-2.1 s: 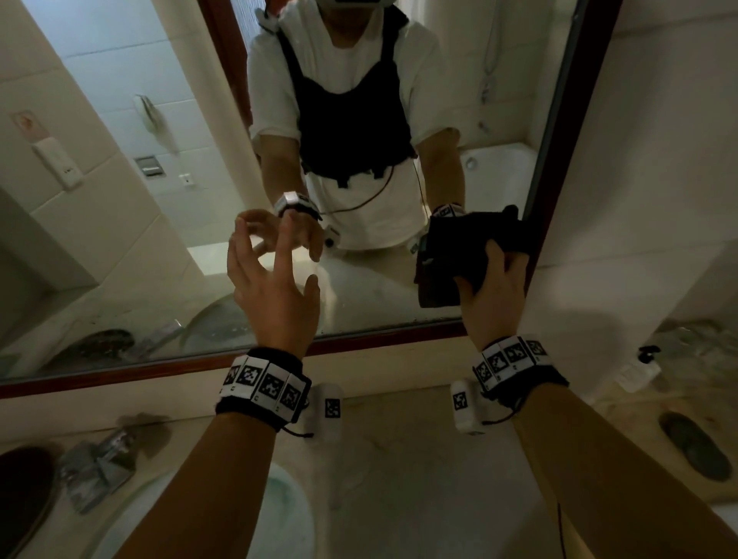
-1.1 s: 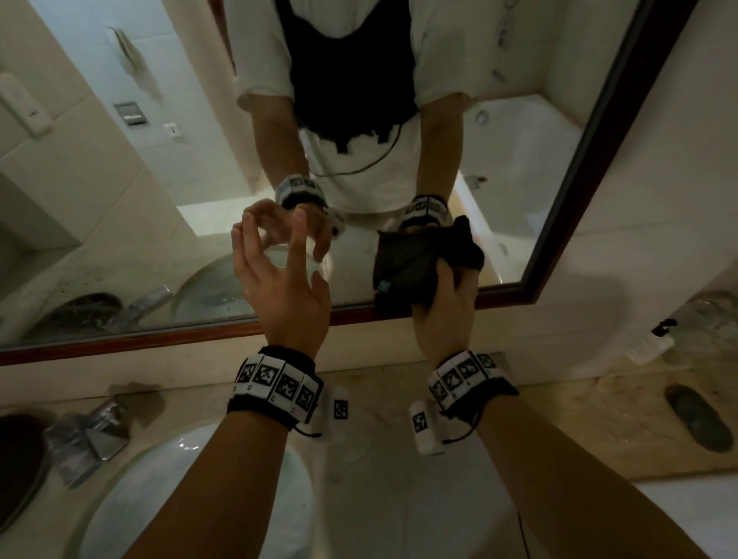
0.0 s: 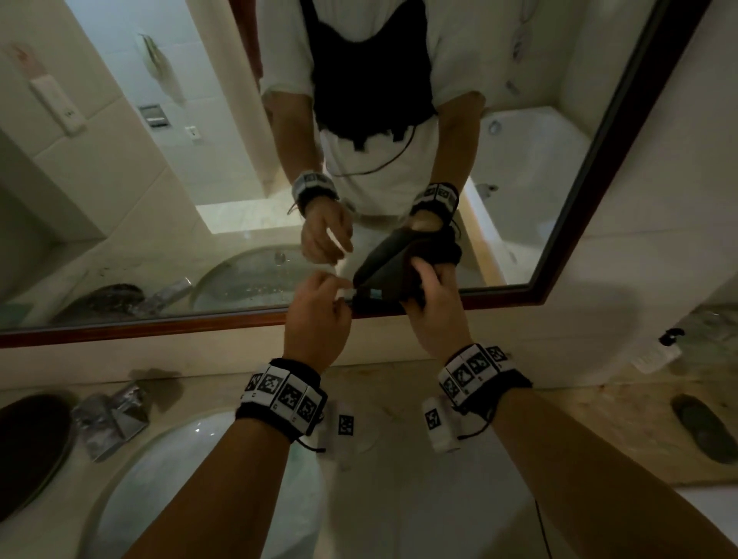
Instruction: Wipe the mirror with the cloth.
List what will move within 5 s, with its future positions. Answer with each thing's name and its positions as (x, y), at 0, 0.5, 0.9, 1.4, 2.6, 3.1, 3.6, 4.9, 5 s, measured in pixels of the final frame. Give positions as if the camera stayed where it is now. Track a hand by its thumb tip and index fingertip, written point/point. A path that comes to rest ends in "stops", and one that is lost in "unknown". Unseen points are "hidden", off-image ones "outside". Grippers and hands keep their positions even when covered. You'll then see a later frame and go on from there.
dark cloth: (398, 274) (405, 272) (406, 272) (406, 276) (375, 271) (368, 275) (289, 282) (243, 277) (243, 276)
left hand: (343, 298)/(349, 281) (412, 299)/(415, 259) (414, 294)/(420, 258) (418, 305)/(418, 266) (390, 296)/(390, 263) (390, 293)/(390, 263) (308, 304)/(308, 273) (275, 284)/(245, 263) (276, 283)/(243, 262)
right hand: (403, 293)/(410, 258) (430, 280)/(422, 250) (492, 258)/(497, 209) (486, 259)/(491, 207) (493, 272)/(494, 208) (463, 270)/(479, 205) (400, 269)/(431, 205) (420, 269)/(429, 215) (420, 269)/(429, 214)

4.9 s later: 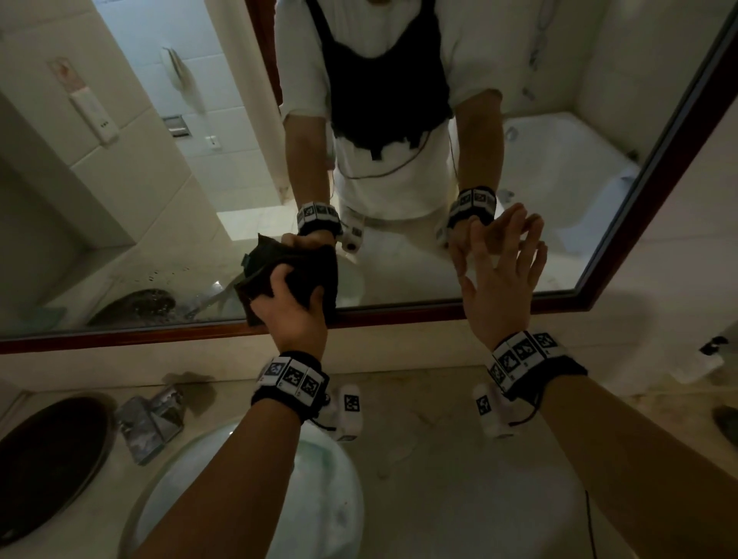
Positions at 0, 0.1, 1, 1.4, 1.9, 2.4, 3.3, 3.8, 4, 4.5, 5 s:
dark cloth: (288, 282) (288, 281) (300, 246) (268, 248) (293, 292) (367, 284) (355, 281) (262, 290) (222, 294) (188, 296) (264, 285)
left hand: (318, 289)/(289, 269) (320, 289)/(288, 267) (320, 255)/(294, 227) (288, 260)/(254, 237) (312, 302)/(290, 277) (387, 296)/(369, 269) (375, 293)/(356, 267) (281, 301)/(261, 275) (242, 304)/(219, 277) (217, 304)/(182, 282) (284, 297)/(264, 271)
right hand: (464, 275)/(478, 220) (464, 275)/(479, 220) (468, 276)/(478, 223) (463, 275)/(479, 221) (465, 273)/(477, 222) (464, 275)/(479, 223) (464, 280)/(480, 226) (341, 290)/(344, 235) (325, 290)/(334, 234) (336, 288)/(337, 236) (337, 285)/(335, 240)

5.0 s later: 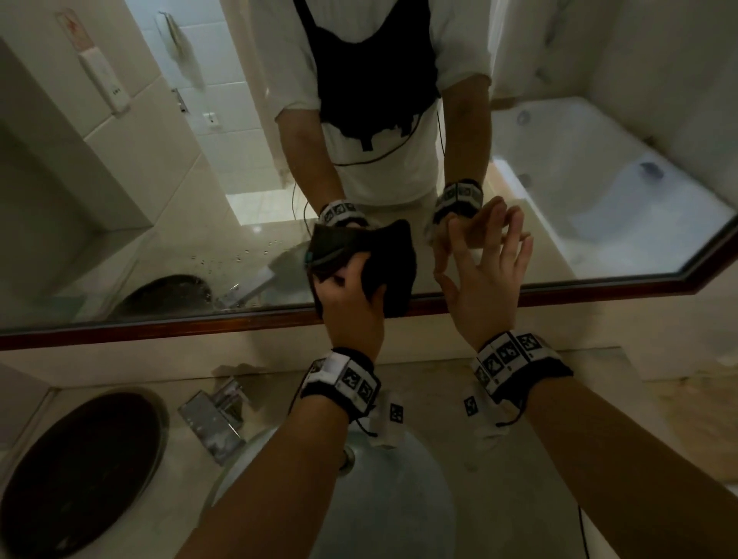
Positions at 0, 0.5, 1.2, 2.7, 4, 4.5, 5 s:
dark cloth: (362, 267) (256, 255) (413, 232) (367, 268) hidden (237, 287) (143, 288)
left hand: (383, 280)/(365, 251) (280, 273)/(234, 238) (437, 256)/(416, 214) (388, 283)/(367, 254) unknown
right hand: (440, 267)/(457, 216) (485, 252)/(504, 199) (498, 254)/(532, 181) (485, 259)/(515, 194) (336, 271)/(348, 215) stops

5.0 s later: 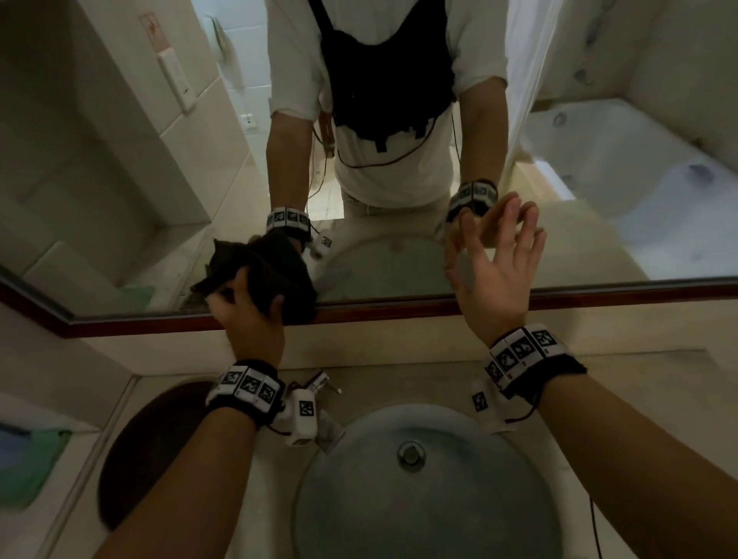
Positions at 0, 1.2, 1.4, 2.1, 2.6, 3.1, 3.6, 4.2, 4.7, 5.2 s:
dark cloth: (259, 278) (283, 255) (318, 267) (232, 283) (159, 287) (214, 281) (155, 286) (100, 222) (204, 262) (171, 284)
left hand: (285, 288)/(249, 263) (307, 279)/(265, 247) (342, 279)/(302, 249) (257, 299)/(231, 269) (186, 301)/(160, 275) (238, 295)/(213, 266) (186, 298)/(152, 271) (140, 246)/(90, 200) (237, 281)/(201, 250) (203, 303)/(170, 272)
right hand: (452, 260)/(472, 211) (473, 280)/(479, 222) (472, 280)/(476, 222) (313, 284)/(314, 230) (312, 280)/(318, 230) (318, 286)/(318, 231) (316, 289)/(316, 233) (322, 294)/(317, 236) (322, 298)/(317, 238) (245, 290)/(228, 241)

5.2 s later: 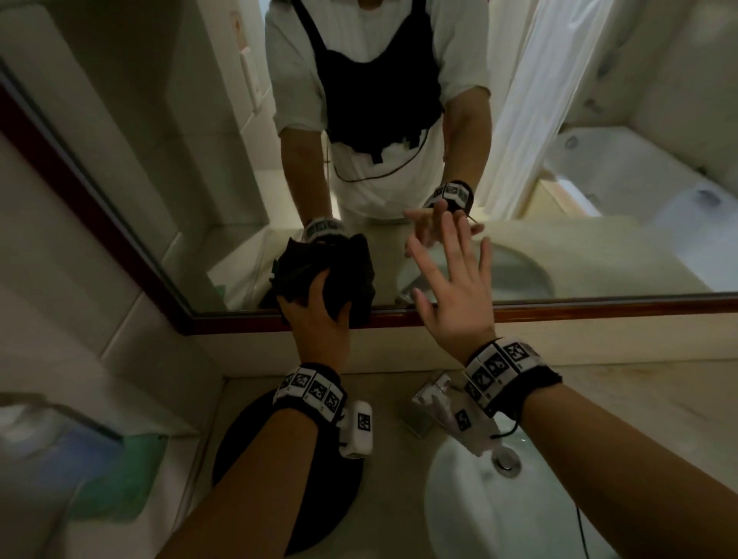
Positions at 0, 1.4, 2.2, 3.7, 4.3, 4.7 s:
dark cloth: (322, 279) (214, 289) (158, 194) (318, 206) (154, 180) (126, 154)
left hand: (350, 299)/(325, 266) (244, 303)/(210, 274) (188, 229)/(136, 169) (346, 243)/(346, 181) (198, 213)/(144, 140) (170, 178)/(121, 103)
right hand: (417, 286)/(417, 236) (380, 272)/(392, 231) (441, 209)/(469, 146) (445, 201)/(474, 144) (451, 190)/(480, 126) (440, 128)/(494, 20)

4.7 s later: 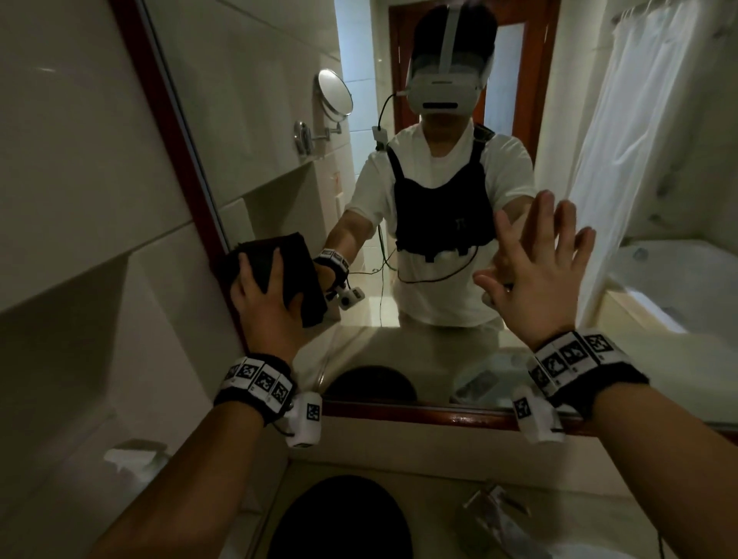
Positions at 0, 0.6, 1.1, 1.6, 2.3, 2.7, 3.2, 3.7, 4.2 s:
dark cloth: (272, 281) (353, 263) (343, 265) (274, 277) (360, 274) (273, 242) (291, 229) (355, 226) (275, 216)
left hand: (293, 295)/(277, 254) (386, 283)/(380, 236) (366, 290)/(361, 240) (302, 294)/(277, 251) (389, 301)/(386, 251) (305, 260)/(276, 211) (326, 248)/(303, 195) (388, 251)/(380, 192) (310, 238)/(283, 177)
right hand: (478, 271)/(509, 213) (477, 270)/(507, 213) (481, 271)/(510, 213) (480, 272)/(509, 215) (479, 271)/(504, 216) (480, 273)/(505, 217) (481, 273)/(503, 218) (481, 273)/(506, 220) (512, 231)/(520, 198)

